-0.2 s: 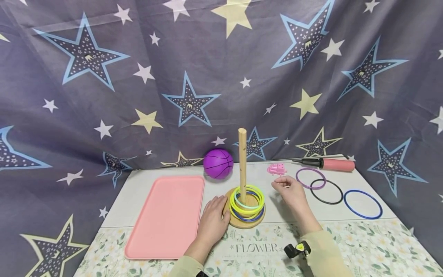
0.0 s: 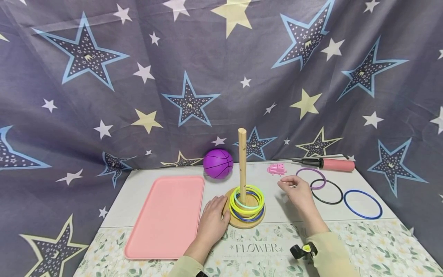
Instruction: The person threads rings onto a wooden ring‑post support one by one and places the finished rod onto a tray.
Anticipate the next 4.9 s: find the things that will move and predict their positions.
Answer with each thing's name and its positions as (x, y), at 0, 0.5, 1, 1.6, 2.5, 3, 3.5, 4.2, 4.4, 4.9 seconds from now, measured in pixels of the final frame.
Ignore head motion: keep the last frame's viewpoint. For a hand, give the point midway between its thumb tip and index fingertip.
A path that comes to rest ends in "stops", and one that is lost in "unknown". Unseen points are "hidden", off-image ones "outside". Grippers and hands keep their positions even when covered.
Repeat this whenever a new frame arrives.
right hand: (275, 182) (293, 182) (312, 184) (342, 190) (368, 199) (373, 204) (374, 206) (376, 211) (376, 211) (373, 214)

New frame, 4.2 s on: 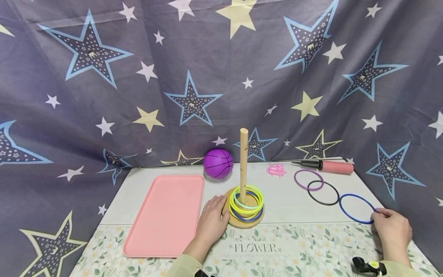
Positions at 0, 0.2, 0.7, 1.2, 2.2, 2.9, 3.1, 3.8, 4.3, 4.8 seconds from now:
blue plastic ring: (359, 209) (358, 210) (357, 211) (357, 210) (358, 206) (355, 195) (351, 191) (330, 175) (315, 167) (299, 159)
right hand: (374, 213) (374, 213) (371, 216) (371, 213) (372, 206) (369, 195) (362, 191) (340, 170) (324, 161) (306, 150)

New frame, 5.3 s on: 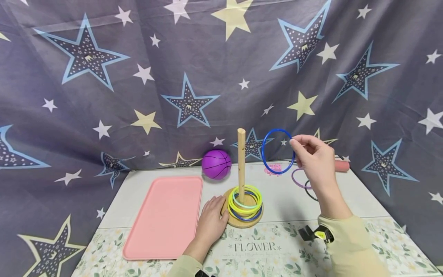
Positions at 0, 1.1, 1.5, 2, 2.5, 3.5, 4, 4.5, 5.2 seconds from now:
blue plastic ring: (278, 152) (247, 145) (246, 145) (245, 148) (244, 158) (246, 180) (246, 190) (246, 195) (248, 197)
right hand: (286, 141) (257, 134) (255, 135) (254, 139) (253, 149) (253, 173) (252, 182) (252, 186) (254, 189)

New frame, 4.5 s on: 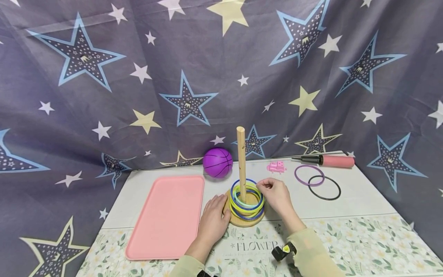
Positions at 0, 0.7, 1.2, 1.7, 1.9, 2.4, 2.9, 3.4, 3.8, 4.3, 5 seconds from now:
right hand: (254, 185) (256, 187) (256, 188) (262, 184) (265, 183) (278, 179) (292, 177) (309, 176) (321, 177) (333, 182) (336, 186)

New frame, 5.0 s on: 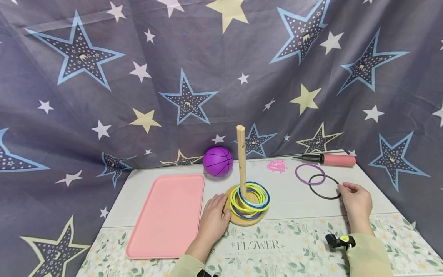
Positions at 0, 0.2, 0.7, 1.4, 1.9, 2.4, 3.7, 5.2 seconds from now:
black plastic ring: (325, 187) (325, 187) (326, 187) (326, 193) (327, 192) (334, 189) (322, 172) (293, 153)
right hand: (337, 185) (337, 186) (337, 188) (337, 191) (338, 190) (346, 188) (332, 170) (302, 144)

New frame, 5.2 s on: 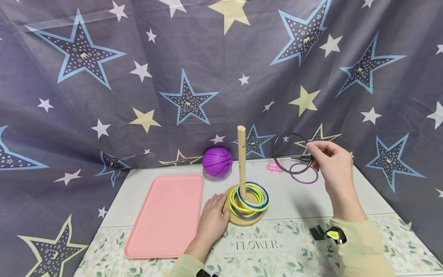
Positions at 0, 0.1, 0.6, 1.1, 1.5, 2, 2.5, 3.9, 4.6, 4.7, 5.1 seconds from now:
black plastic ring: (293, 153) (291, 152) (280, 147) (267, 142) (256, 141) (248, 142) (248, 148) (252, 176) (253, 188) (253, 189) (253, 192)
right hand: (302, 145) (300, 144) (290, 138) (277, 132) (266, 130) (259, 131) (257, 139) (259, 167) (260, 180) (260, 181) (260, 184)

